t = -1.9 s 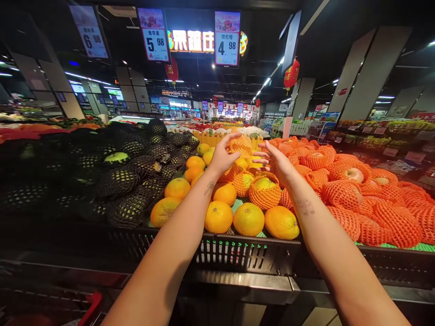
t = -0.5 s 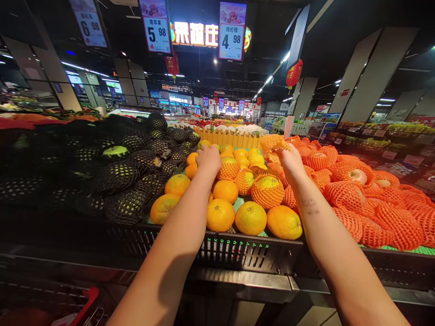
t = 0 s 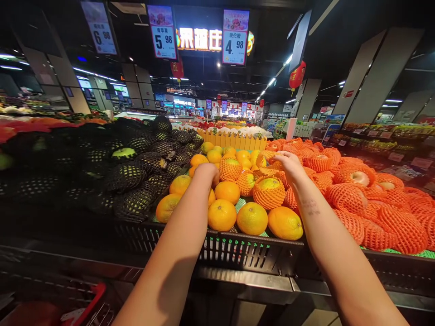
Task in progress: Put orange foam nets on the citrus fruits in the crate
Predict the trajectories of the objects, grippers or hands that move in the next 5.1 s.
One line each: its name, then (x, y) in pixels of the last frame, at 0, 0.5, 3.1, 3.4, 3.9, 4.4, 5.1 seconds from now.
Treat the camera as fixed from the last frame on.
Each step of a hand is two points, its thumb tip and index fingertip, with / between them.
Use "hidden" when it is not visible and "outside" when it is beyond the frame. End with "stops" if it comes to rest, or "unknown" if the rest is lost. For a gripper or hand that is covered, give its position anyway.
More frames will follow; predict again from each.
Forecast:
orange foam net: (269, 158) (271, 163) (267, 163) (264, 162) (261, 161) (261, 161) (263, 158)
yellow-green citrus fruit: hidden (215, 176) (256, 168) (257, 168) (259, 166) (259, 166) (262, 161)
right hand: (269, 157)/(276, 156) (271, 152)/(280, 150) (271, 156)/(269, 154) (264, 157)/(267, 157) (265, 166)/(275, 165) (273, 141)/(266, 161) (264, 153)/(260, 157)

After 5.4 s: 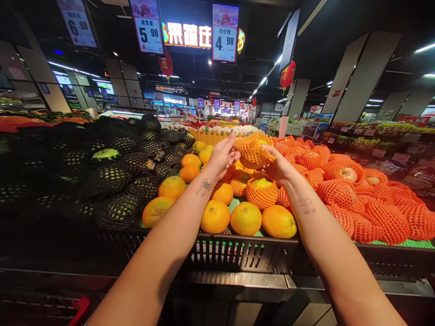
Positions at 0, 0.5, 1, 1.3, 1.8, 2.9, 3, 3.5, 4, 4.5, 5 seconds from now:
orange foam net: (253, 149) (260, 145) (257, 145) (254, 145) (248, 142) (244, 145) (245, 145) (247, 148) (250, 151) (254, 153) (249, 150)
yellow-green citrus fruit: (256, 153) (260, 148) (257, 147) (253, 148) (247, 145) (244, 148) (245, 148) (247, 150) (250, 153) (254, 157) (248, 148)
left hand: (240, 131)/(235, 146) (243, 143)/(240, 145) unknown
right hand: (258, 146)/(253, 150) (268, 139)/(262, 141) (253, 153)/(274, 144) (253, 157)/(272, 146) (252, 156)/(264, 144) (258, 151)/(262, 151) (260, 149)/(263, 151) (264, 151)/(266, 152) (264, 144)/(261, 149) (266, 141)/(262, 147) (264, 151)/(263, 151)

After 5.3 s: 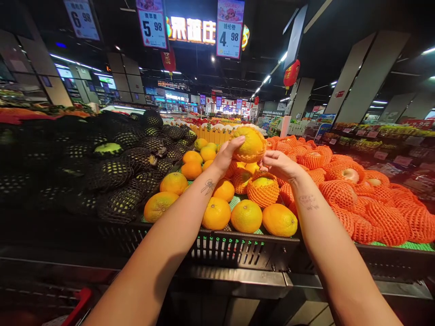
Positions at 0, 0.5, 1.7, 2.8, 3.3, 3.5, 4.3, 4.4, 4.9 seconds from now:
orange foam net: (249, 149) (248, 148) (243, 143) (204, 136) (204, 148) stops
yellow-green citrus fruit: (249, 144) (248, 143) (247, 143) (203, 133) (204, 145) (205, 146) stops
citrus fruit in foam net: hidden hidden hidden (224, 167) (224, 167) (224, 167) (225, 172) (225, 169) (230, 142)
left hand: (244, 137)/(248, 141) (242, 130)/(247, 141) (258, 152)/(240, 138) (199, 123)/(191, 132) (215, 144)/(192, 146) (211, 143)/(196, 147) (235, 166)/(219, 161) (234, 173)/(219, 164) (231, 154)/(223, 135)
right hand: (261, 157)/(259, 158) (260, 156)/(265, 147) (265, 143)/(268, 152) (253, 150)/(259, 146) stops

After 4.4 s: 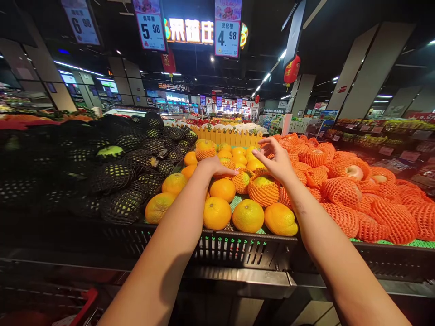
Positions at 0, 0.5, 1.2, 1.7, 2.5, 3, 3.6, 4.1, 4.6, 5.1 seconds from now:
orange foam net: (205, 151) (205, 151) (205, 151) (205, 151) (205, 151) (205, 151) (208, 158) (208, 157) (208, 157) (210, 164)
yellow-green citrus fruit: (205, 149) (205, 149) (205, 149) (205, 149) (205, 149) (205, 149) (208, 156) (208, 155) (208, 155) (210, 162)
citrus fruit in foam net: (226, 168) (230, 141) (225, 159) stops
bare orange citrus fruit: hidden hidden hidden hidden (216, 163) (251, 157) (263, 148) (262, 149) (260, 149) (259, 150)
left hand: (235, 173)/(220, 164) (231, 154)/(223, 135) (225, 169)/(215, 157) (223, 176)/(212, 153) (223, 172)/(211, 153) (258, 166)/(249, 145) (215, 170)/(207, 151) (218, 161)/(204, 148) (215, 160)/(200, 151) (215, 160)/(200, 152)
right hand: (253, 152)/(259, 146) (253, 152)/(259, 146) (251, 153)/(257, 148) (252, 153)/(257, 148) (252, 152)/(257, 147) (243, 176)/(249, 138) (251, 159)/(265, 137) (250, 160)/(264, 138) (250, 161)/(263, 137) (249, 163)/(261, 138)

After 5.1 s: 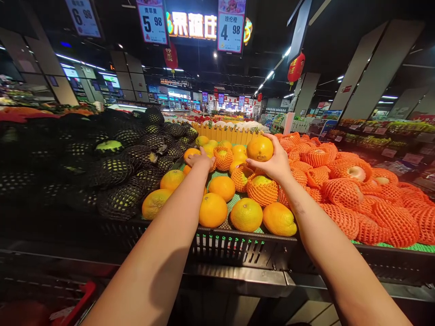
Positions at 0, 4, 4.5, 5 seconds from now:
bare orange citrus fruit: (260, 149) hidden hidden (258, 158)
orange foam net: hidden outside outside (157, 179)
left hand: (215, 157)/(200, 149) outside outside (158, 183)/(154, 180)

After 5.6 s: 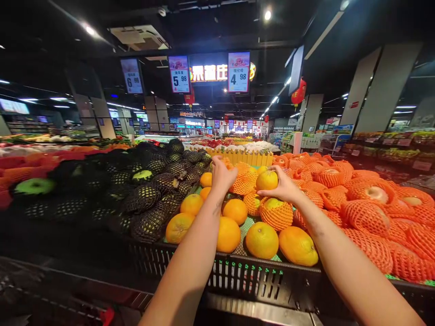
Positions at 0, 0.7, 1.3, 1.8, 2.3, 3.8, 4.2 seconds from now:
bare orange citrus fruit: (267, 181) (267, 183) (262, 181) (267, 180) (254, 197) (250, 208) (250, 208)
orange foam net: (238, 177) (251, 161) (256, 162) (258, 165) (238, 151) (252, 170) (256, 174)
left hand: (234, 174)/(225, 161) (250, 166)/(248, 156) (246, 168)/(250, 173) (252, 169)/(254, 172) (234, 164)/(240, 160) (246, 174)/(244, 166) (247, 179)/(255, 166)
right hand: (258, 192)/(268, 173) (271, 169)/(272, 164) (262, 177)/(265, 171) (261, 187)/(268, 168) (254, 208)/(256, 182) (262, 173)/(269, 178) (259, 177)/(263, 168)

